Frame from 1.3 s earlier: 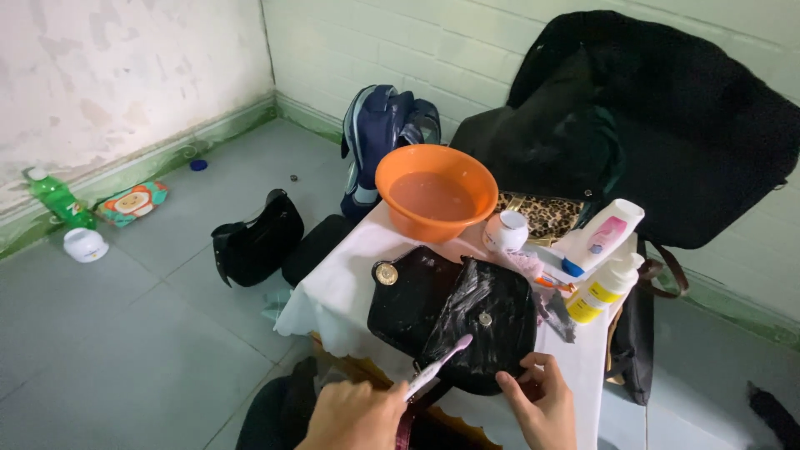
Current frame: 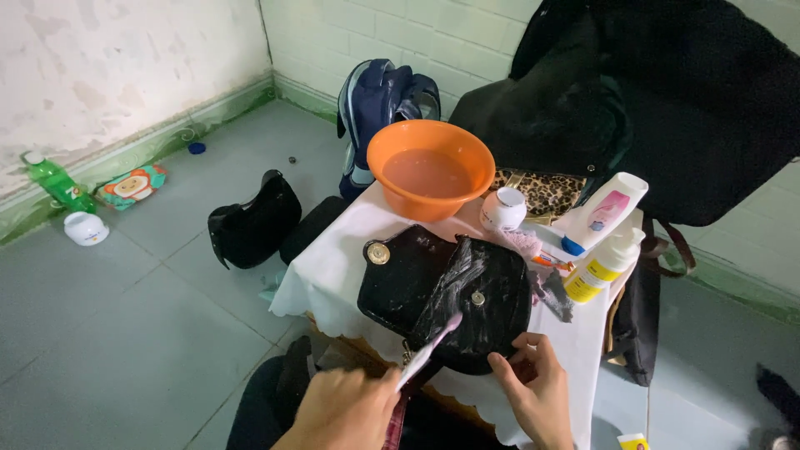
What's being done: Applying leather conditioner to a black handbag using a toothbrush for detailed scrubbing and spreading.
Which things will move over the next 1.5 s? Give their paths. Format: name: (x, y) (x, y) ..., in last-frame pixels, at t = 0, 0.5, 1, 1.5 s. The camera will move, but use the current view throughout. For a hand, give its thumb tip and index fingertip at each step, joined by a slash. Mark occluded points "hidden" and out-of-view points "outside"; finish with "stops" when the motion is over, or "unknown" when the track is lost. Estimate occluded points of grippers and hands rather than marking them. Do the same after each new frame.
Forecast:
white and pink toothbrush: (422, 355) (414, 362) (406, 374) (396, 372)
left hand: (398, 394)/(381, 399) (377, 402)/(377, 399) (364, 416)/(373, 403) (351, 409)/(360, 399)

